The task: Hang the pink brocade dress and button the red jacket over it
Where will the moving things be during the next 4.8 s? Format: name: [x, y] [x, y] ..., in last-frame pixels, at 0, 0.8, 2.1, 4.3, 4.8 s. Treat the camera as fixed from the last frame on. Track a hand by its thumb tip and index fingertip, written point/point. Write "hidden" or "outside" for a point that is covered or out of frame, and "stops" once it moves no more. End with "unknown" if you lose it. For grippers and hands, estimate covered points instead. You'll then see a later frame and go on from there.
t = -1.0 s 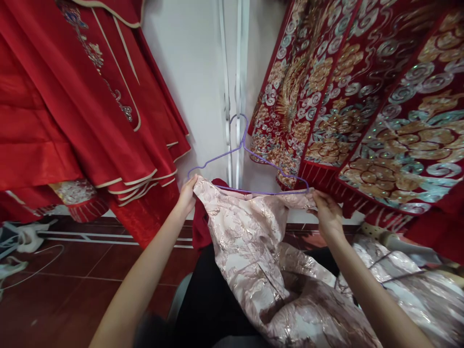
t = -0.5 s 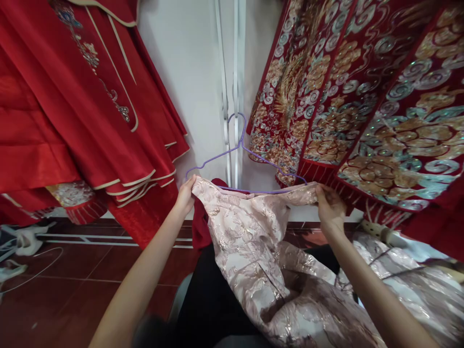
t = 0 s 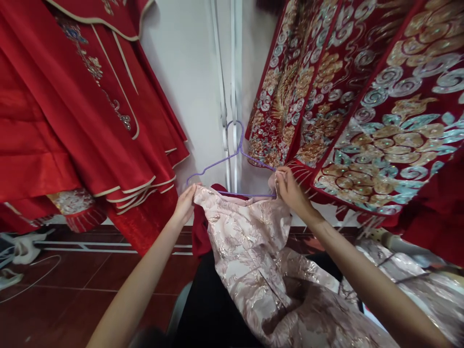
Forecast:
red jacket with floral buttons: [200, 230] [200, 230] [200, 230] [187, 232] [188, 217]
left hand: [196, 186]/[199, 184] [185, 191]/[183, 190] [209, 190]/[208, 186] [194, 207]/[195, 205] [188, 169]/[186, 170]
right hand: [277, 175]/[276, 172] [283, 172]/[282, 172] [282, 190]/[276, 195] [295, 193]/[292, 193] unknown

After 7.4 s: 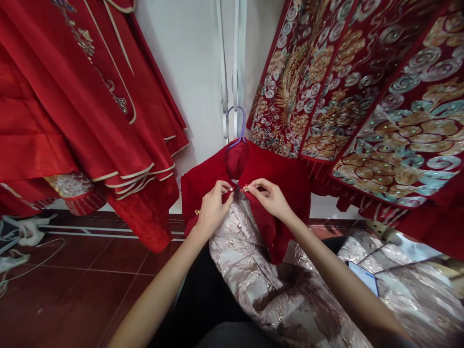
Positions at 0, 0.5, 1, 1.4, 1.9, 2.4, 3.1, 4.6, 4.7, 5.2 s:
red jacket with floral buttons: [254, 189] [251, 191] [251, 192] [250, 198] [250, 197] [249, 190] [248, 200] stops
left hand: [232, 195]/[231, 189] [236, 193]/[234, 190] [239, 195]/[238, 193] [240, 195]/[242, 195] [237, 195]/[235, 193] [203, 225]/[202, 220] [257, 249]/[260, 242] [219, 217]/[218, 211] [220, 216]/[218, 211] [220, 220]/[216, 211]
right hand: [250, 189]/[250, 189] [242, 188]/[242, 187] [242, 190]/[244, 188] [243, 192]/[246, 187] [244, 205]/[252, 189] [285, 225]/[281, 211] [239, 232]/[232, 221] [226, 212]/[222, 208] stops

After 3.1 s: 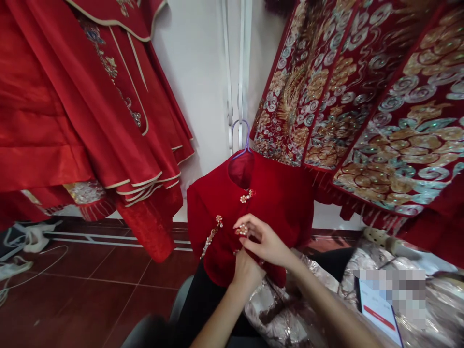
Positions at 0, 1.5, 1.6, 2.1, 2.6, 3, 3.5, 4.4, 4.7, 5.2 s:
left hand: [262, 257]/[264, 251] [224, 224]/[223, 218] [225, 223]/[222, 218] [225, 227]/[221, 218] [237, 259]/[236, 254] [235, 258]/[234, 255] [236, 259]/[234, 253] [236, 259]/[237, 254] [236, 256]/[235, 256] [222, 228]/[224, 227]
right hand: [244, 239]/[238, 228] [230, 219]/[227, 215] [229, 220]/[226, 216] [231, 219]/[226, 215] [246, 248]/[247, 243] [242, 253]/[242, 249] [239, 252]/[237, 251] [245, 257]/[241, 250] [241, 255]/[240, 251] [249, 262]/[248, 258]

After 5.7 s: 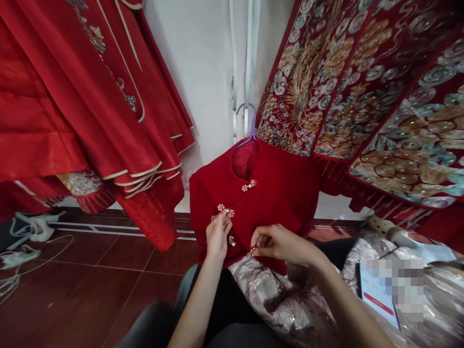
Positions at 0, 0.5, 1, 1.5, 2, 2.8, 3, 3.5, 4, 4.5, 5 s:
pink brocade dress: [267, 292] [267, 292] [267, 292] [267, 292] [267, 292] [267, 292] [267, 292] [258, 246] [260, 248] stops
red jacket with floral buttons: [254, 205] [255, 204] [258, 203] [255, 204] [253, 163] [252, 162] [254, 163] [322, 205] [206, 230] stops
left hand: [225, 211]/[227, 211] [237, 201]/[241, 201] [254, 187]/[253, 186] [253, 189]/[256, 189] [217, 181]/[224, 187] [217, 174]/[217, 176] [216, 174]/[214, 177] [203, 160]/[197, 171] [208, 163]/[207, 170] [193, 180]/[194, 178] [212, 176]/[216, 176]
right hand: [255, 253]/[253, 250] [260, 255]/[259, 253] [271, 252]/[267, 248] [270, 202]/[266, 191] [263, 185]/[277, 174] [290, 168]/[300, 167] [292, 157]/[305, 161] [308, 155]/[293, 175] [306, 172]/[300, 179] [302, 165]/[298, 162] [305, 201]/[302, 198]

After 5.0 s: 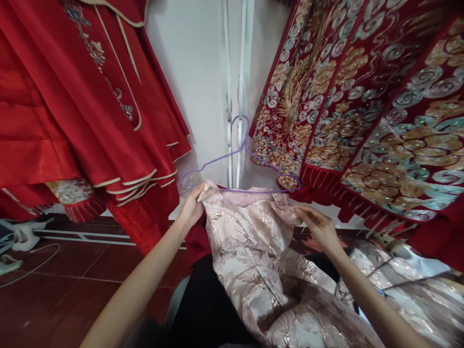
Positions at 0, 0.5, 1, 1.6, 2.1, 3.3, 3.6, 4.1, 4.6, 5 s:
left hand: [205, 185]/[209, 185] [205, 182]/[207, 183] [203, 182]/[206, 183] [203, 182]/[206, 182] [208, 185]/[211, 186] [184, 183]/[187, 183] [184, 186]/[187, 188] [189, 175]/[192, 176] [183, 188]/[185, 189] [193, 172]/[195, 174]
right hand: [297, 212]/[294, 208] [321, 197]/[316, 195] [322, 198]/[318, 197] [322, 197]/[318, 197] [296, 178]/[290, 173] [287, 169]/[283, 163] [287, 169]/[284, 163] [287, 169]/[284, 163] [287, 169]/[284, 162] [288, 164]/[285, 160]

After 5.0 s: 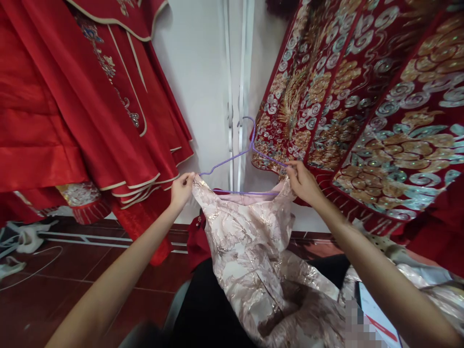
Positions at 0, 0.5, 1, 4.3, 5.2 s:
red jacket with floral buttons: [198, 244] [198, 244] [198, 244] [192, 243] [193, 217]
left hand: [194, 176]/[196, 177] [209, 173]/[207, 172] [213, 191]/[212, 191] [202, 212]/[204, 214] [201, 183]/[201, 184]
right hand: [287, 168]/[284, 164] [274, 175]/[273, 168] [293, 182]/[284, 181] unknown

